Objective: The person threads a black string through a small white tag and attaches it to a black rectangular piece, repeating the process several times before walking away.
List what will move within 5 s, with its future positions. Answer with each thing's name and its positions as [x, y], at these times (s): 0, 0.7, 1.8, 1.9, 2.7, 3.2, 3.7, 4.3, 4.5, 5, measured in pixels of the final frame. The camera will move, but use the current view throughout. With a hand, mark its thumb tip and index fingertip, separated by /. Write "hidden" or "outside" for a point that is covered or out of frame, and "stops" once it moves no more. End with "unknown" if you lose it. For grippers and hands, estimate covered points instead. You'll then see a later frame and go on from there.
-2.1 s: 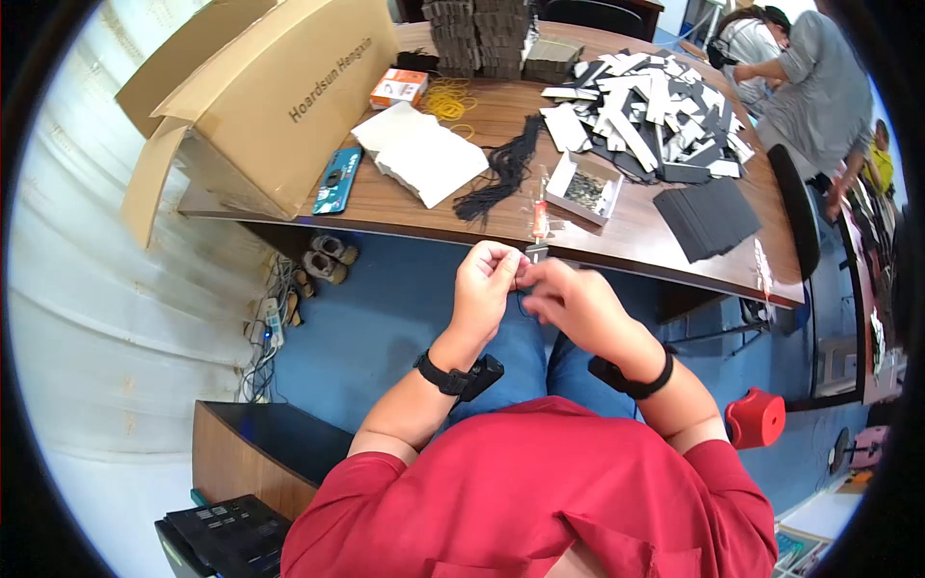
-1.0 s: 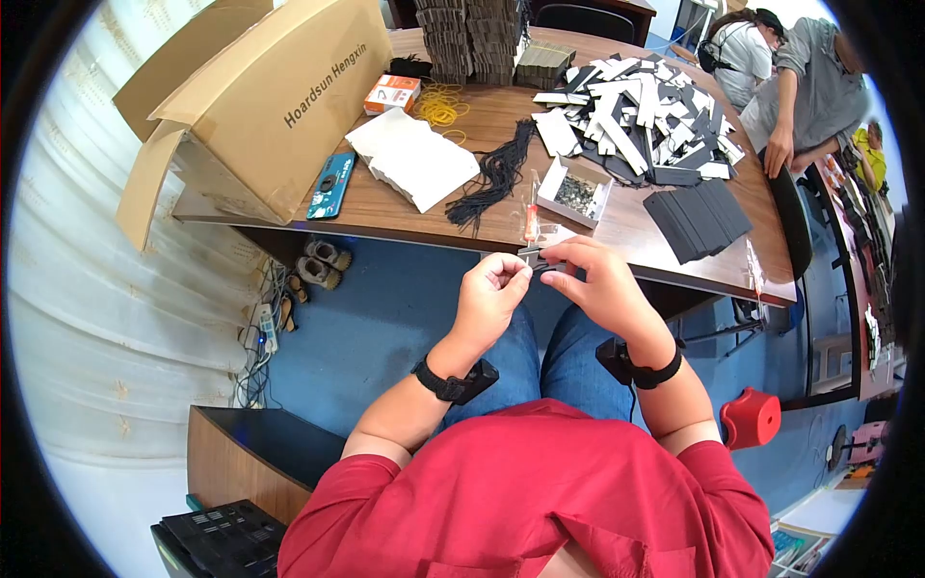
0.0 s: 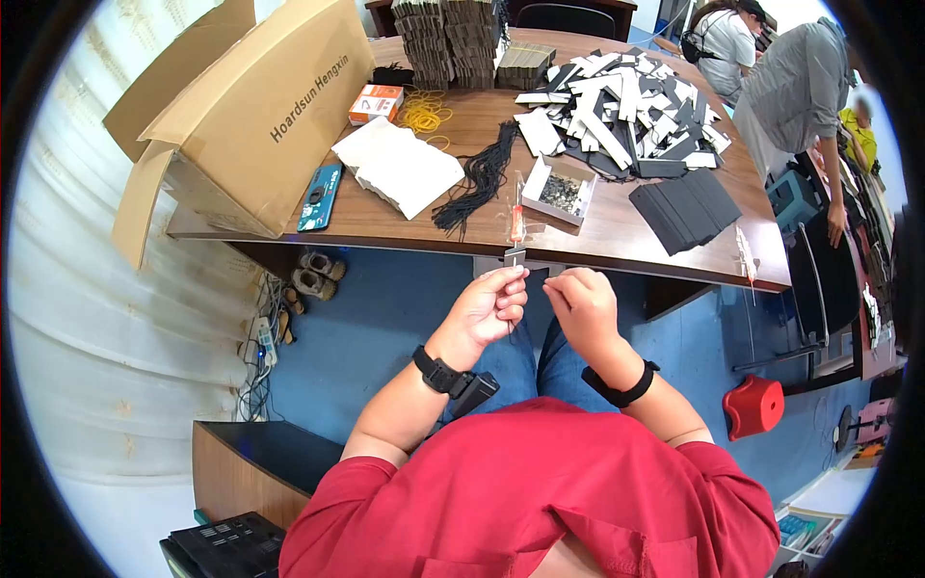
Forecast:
left hand: [519, 269]/[522, 276] [533, 293]/[532, 288] [536, 285]/[535, 281] [534, 285]/[534, 284] [530, 278]/[533, 272] [531, 284]/[533, 276] [537, 286]/[543, 278] [537, 281]/[541, 277] [535, 285]/[539, 287] [541, 285]/[545, 281]
right hand: [549, 289]/[554, 289] [543, 294]/[545, 289] [543, 292]/[547, 286] [541, 291]/[546, 287] [545, 277]/[549, 268] [547, 278]/[551, 273] [561, 281]/[561, 293] [546, 294]/[545, 277] [550, 295]/[551, 282] [557, 290]/[560, 281]

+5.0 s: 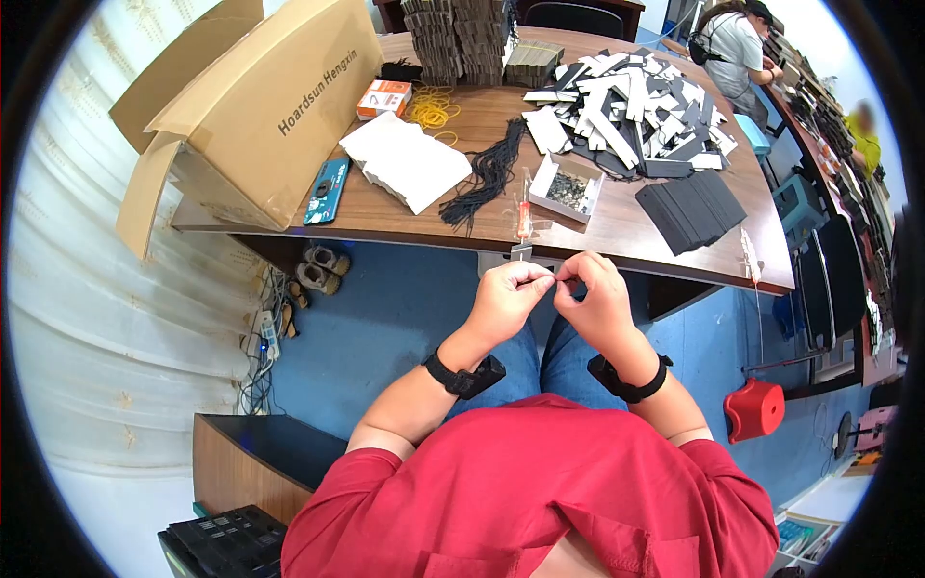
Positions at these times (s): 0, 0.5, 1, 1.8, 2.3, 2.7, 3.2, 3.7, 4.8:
black string: [555, 279] [555, 273] [553, 276] [534, 296] [528, 294] [523, 277] [525, 275] hidden [518, 269]
left hand: [548, 281]/[552, 277] [544, 276]/[548, 271] [545, 280]/[548, 278] [529, 291]/[530, 296] [524, 281]/[527, 277] [517, 274]/[517, 274] stops
right hand: [564, 286]/[566, 277] [565, 284]/[567, 271] [558, 283]/[560, 272] [539, 302]/[535, 283] [536, 294]/[538, 287] [530, 280]/[532, 279] [527, 280]/[528, 280] [539, 271]/[536, 257] [530, 269]/[528, 259]

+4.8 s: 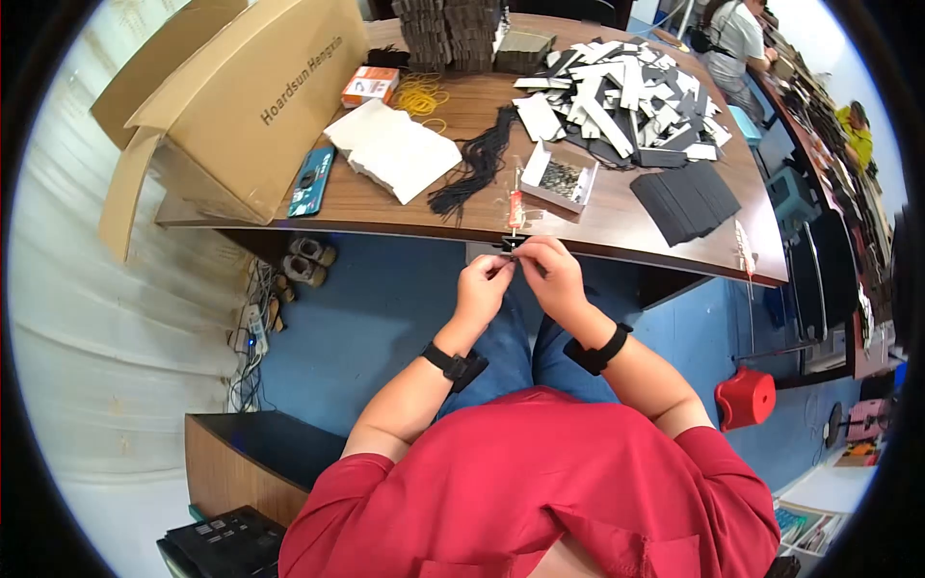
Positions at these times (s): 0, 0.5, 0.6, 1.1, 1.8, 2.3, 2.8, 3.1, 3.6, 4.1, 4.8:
black-and-white folded card tag: [512, 247] [508, 252] [506, 255] [508, 272] [507, 279] [528, 276] [556, 289] [584, 294] [611, 226] [654, 70] hidden
black string: [510, 260] [509, 266] [510, 269] [510, 296] [504, 281] [540, 269] [584, 258] [627, 283] [655, 232] [687, 90] hidden
left hand: [511, 265]/[511, 266] [506, 270]/[510, 271] [506, 274]/[511, 275] [505, 295]/[508, 297] [499, 275]/[503, 272] [518, 286]/[527, 264] [560, 301]/[569, 284] [571, 312]/[591, 280] [596, 249]/[608, 215] [644, 83]/[648, 75] [812, 125]/[803, 131]
right hand: [523, 260]/[521, 250] [521, 264]/[522, 255] [521, 270]/[521, 261] [517, 262]/[517, 264] [519, 294]/[504, 265] [545, 271]/[537, 269] [608, 237]/[605, 237] [685, 242]/[672, 250] [701, 225]/[696, 231] [725, 100]/[719, 102] [795, 311]/[789, 306]

